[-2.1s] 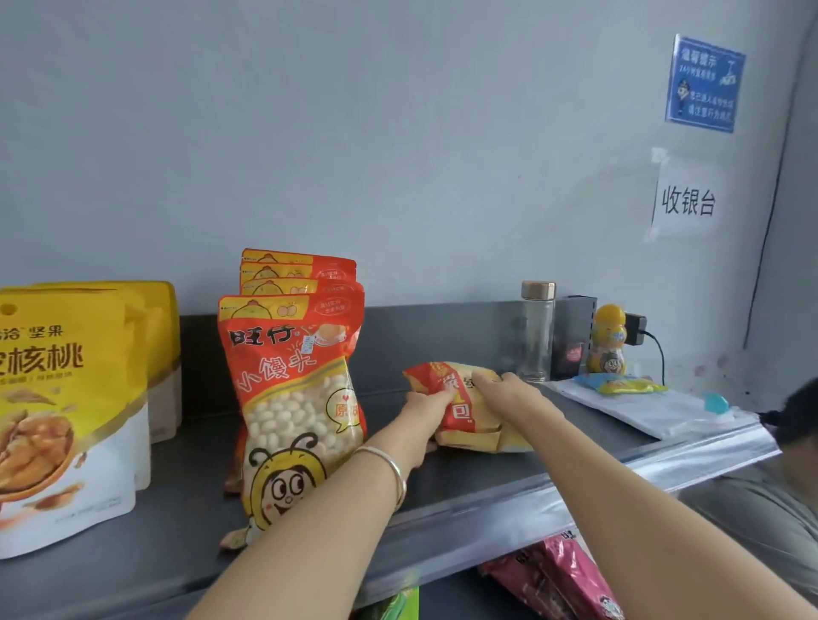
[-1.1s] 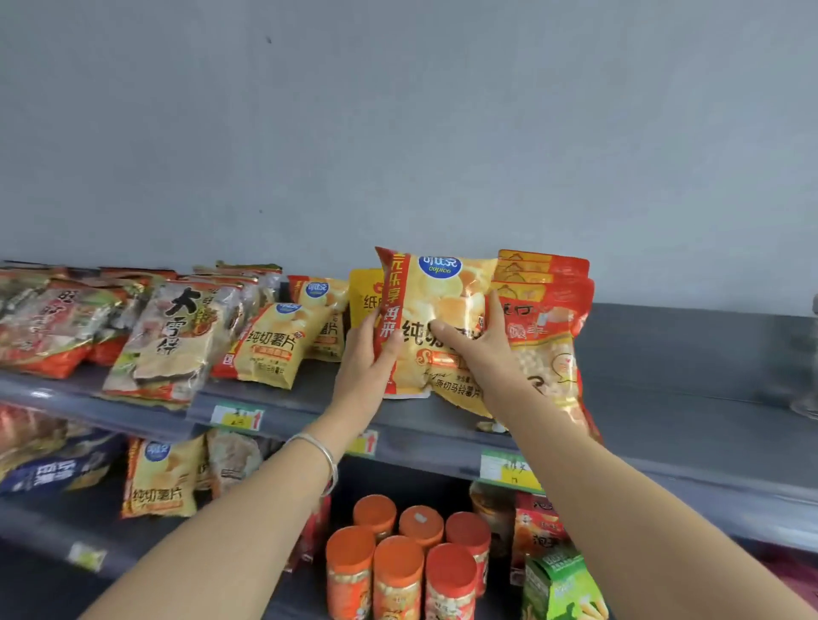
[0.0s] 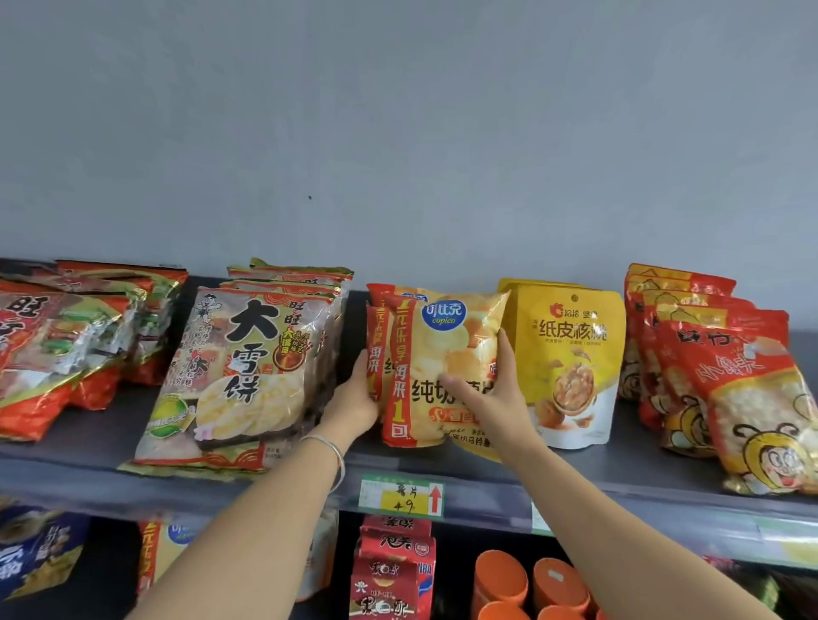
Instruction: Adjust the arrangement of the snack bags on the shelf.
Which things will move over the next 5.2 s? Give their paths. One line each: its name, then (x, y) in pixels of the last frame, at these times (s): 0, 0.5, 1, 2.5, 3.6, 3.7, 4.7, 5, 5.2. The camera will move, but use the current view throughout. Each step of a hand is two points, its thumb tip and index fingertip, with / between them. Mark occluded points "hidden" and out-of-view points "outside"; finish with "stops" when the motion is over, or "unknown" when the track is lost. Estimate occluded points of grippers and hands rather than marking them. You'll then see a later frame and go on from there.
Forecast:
yellow potato chip bag: (441, 371) (417, 381) (415, 380) hidden hidden hidden hidden hidden hidden
red rice cracker bag: (38, 360) (38, 360) (38, 360) (8, 364) (45, 374) (45, 374) (40, 380) (35, 381) (51, 380)
red rice cracker bag: (109, 345) (109, 345) (109, 345) (109, 345) (87, 291) (89, 293) (89, 293) (97, 287) (97, 287)
red rice cracker bag: (151, 313) (151, 313) (151, 313) (151, 313) (130, 277) stops
left hand: (397, 382)/(375, 348) (384, 348)/(382, 340) (359, 351)/(357, 345) outside (91, 279)/(106, 281) (94, 283)/(108, 286) (76, 275)/(83, 263) (64, 302)/(51, 280) (62, 303)/(43, 278)
right hand: (441, 376)/(496, 327) (421, 366)/(464, 346) (448, 370)/(464, 351) (42, 320)/(54, 299) (134, 268)/(138, 269) (134, 268)/(135, 270) (100, 263)/(115, 273) (64, 303)/(93, 313) (94, 294)/(101, 299)

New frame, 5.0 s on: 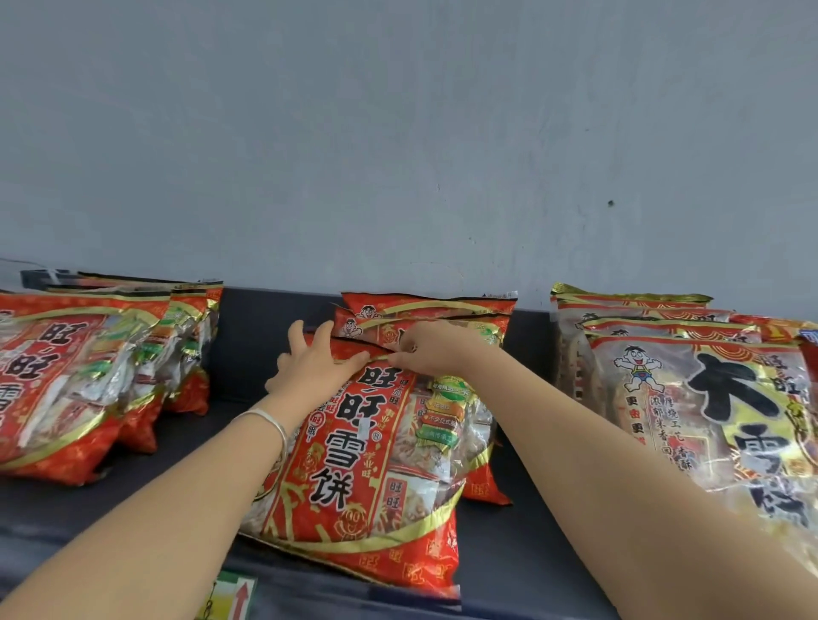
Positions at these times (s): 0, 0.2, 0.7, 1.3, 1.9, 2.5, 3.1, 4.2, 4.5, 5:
red rice cracker bag: (358, 460) (385, 460) (421, 462) (421, 466) (436, 464) (416, 469) (433, 398) stops
red rice cracker bag: (428, 335) (428, 335) (428, 335) (419, 334) (425, 333) (410, 331) (423, 334) stops
red rice cracker bag: (64, 384) (64, 384) (64, 384) (64, 384) (64, 384) (64, 384) (64, 384) (40, 389) (50, 388) (82, 411)
red rice cracker bag: (160, 364) (160, 364) (160, 364) (160, 364) (160, 364) (160, 364) (160, 364) (119, 295) (131, 294) (150, 312)
red rice cracker bag: (198, 352) (198, 352) (198, 352) (198, 352) (198, 352) (198, 352) (198, 352) (93, 276) (101, 275) (89, 278)
left hand: (369, 351)/(331, 320) (378, 354)/(332, 318) (393, 366)/(363, 333) (395, 346)/(391, 315) (403, 327)/(404, 324) (397, 331)/(397, 318) (164, 390)/(171, 377) (79, 284)/(87, 275) (95, 270)/(108, 267) (125, 293)/(131, 278)
right hand: (385, 354)/(405, 365) (420, 341)/(414, 345) (446, 359)/(446, 341) (436, 334)/(443, 343) (445, 317)/(442, 312) (423, 315)/(420, 303) (197, 362)/(202, 353) (151, 263)/(148, 264) (164, 269)/(159, 263) (170, 275)/(173, 266)

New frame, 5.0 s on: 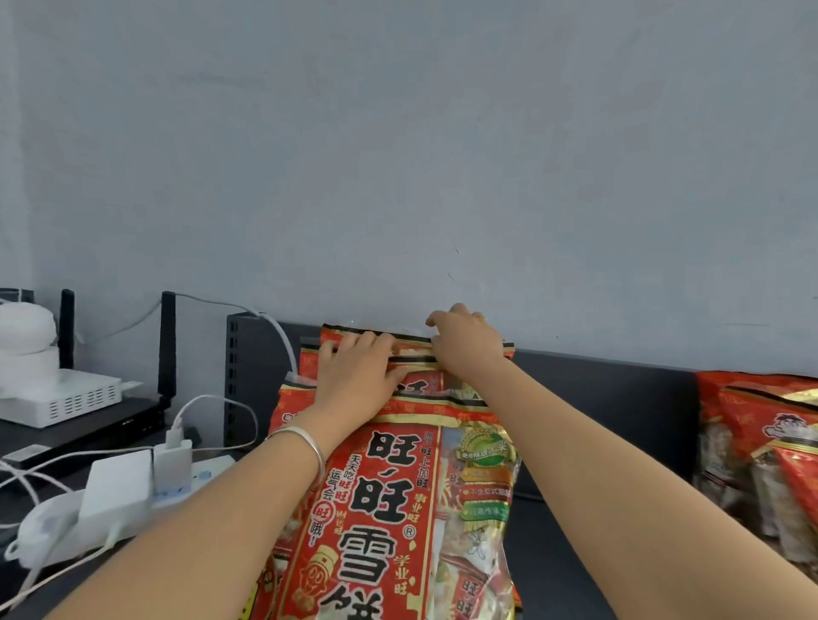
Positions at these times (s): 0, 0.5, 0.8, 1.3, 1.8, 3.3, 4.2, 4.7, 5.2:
red rice cracker bag: (383, 511) (383, 511) (383, 511) (383, 511) (383, 511) (483, 562) (575, 580) (592, 553) (592, 553)
red rice cracker bag: (412, 380) (410, 388) (448, 391) (517, 454) (511, 462) (623, 513) (563, 397) (552, 397) (552, 389)
red rice cracker bag: (415, 348) (411, 351) (468, 343) (599, 431) (556, 357) stops
left hand: (407, 359)/(396, 336) (403, 365)/(395, 365) (421, 353)/(413, 362) (466, 354)/(458, 360) (468, 371)/(460, 345) (526, 397)/(518, 373) (528, 392)/(520, 359) (523, 351)/(526, 340) (518, 335)/(517, 343)
right hand: (444, 334)/(430, 320) (445, 347)/(432, 351) (523, 336)/(502, 331) (586, 338)/(563, 341) (554, 318)/(541, 320) (565, 405)/(553, 413) (612, 372)/(591, 372) (570, 372)/(568, 368) (587, 340)/(581, 351)

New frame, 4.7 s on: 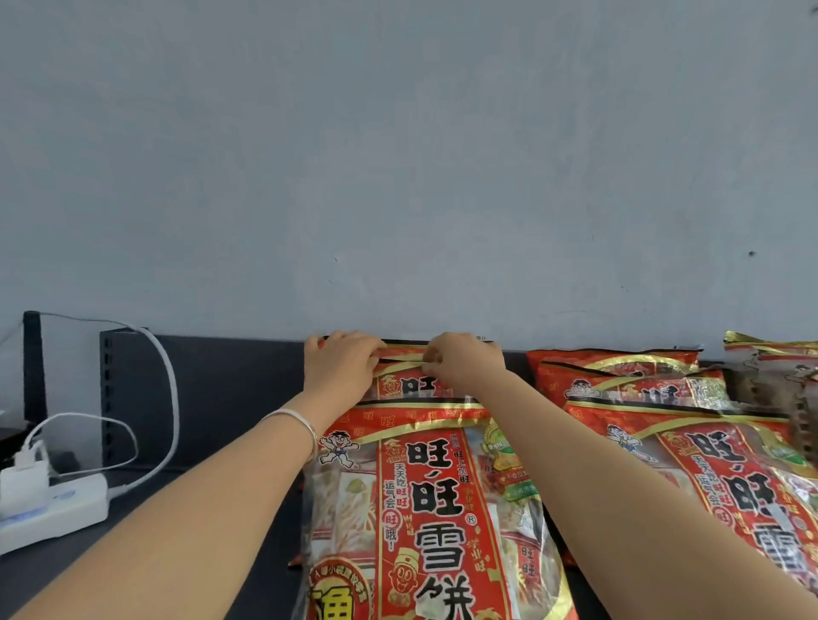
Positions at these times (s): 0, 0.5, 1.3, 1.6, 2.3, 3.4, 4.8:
red rice cracker bag: (716, 499) (716, 499) (716, 499) (716, 499) (716, 499) (712, 521) (630, 481)
red rice cracker bag: (432, 518) (432, 518) (432, 541) (423, 535) (431, 533) (415, 523) (642, 451)
left hand: (378, 345)/(386, 336) (379, 332)/(378, 338) (391, 370)/(392, 366) (405, 420)/(406, 410) (436, 586)/(414, 492) (560, 576)/(555, 512) outside/(669, 543)
right hand: (421, 361)/(425, 358) (438, 332)/(433, 342) (439, 367)/(441, 360) (440, 419)/(435, 399) outside/(424, 496) (569, 533)/(561, 487) (789, 588)/(804, 534)

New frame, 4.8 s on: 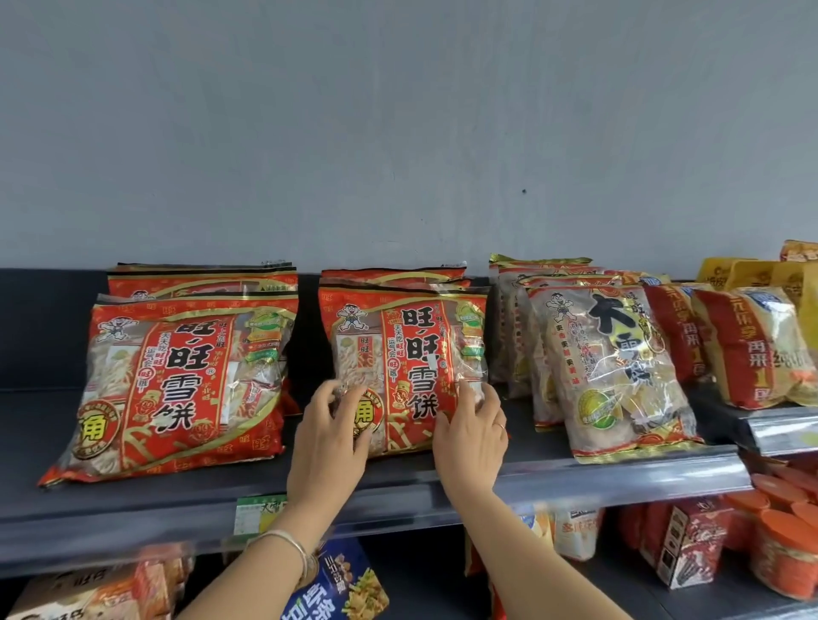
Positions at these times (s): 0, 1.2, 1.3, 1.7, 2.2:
red rice cracker bag: (406, 368) (380, 382) stops
pale large snow cracker bag: (616, 371) (611, 362) (603, 356) (596, 357) (634, 354)
left hand: (370, 437)/(362, 388) (598, 382)/(602, 353) (597, 371)/(603, 346) (614, 362)/(621, 340) (674, 346)/(672, 327)
right hand: (443, 410)/(465, 378) (582, 396)/(614, 362) (580, 392)/(612, 355) (612, 363)/(638, 352) (725, 327)/(727, 320)

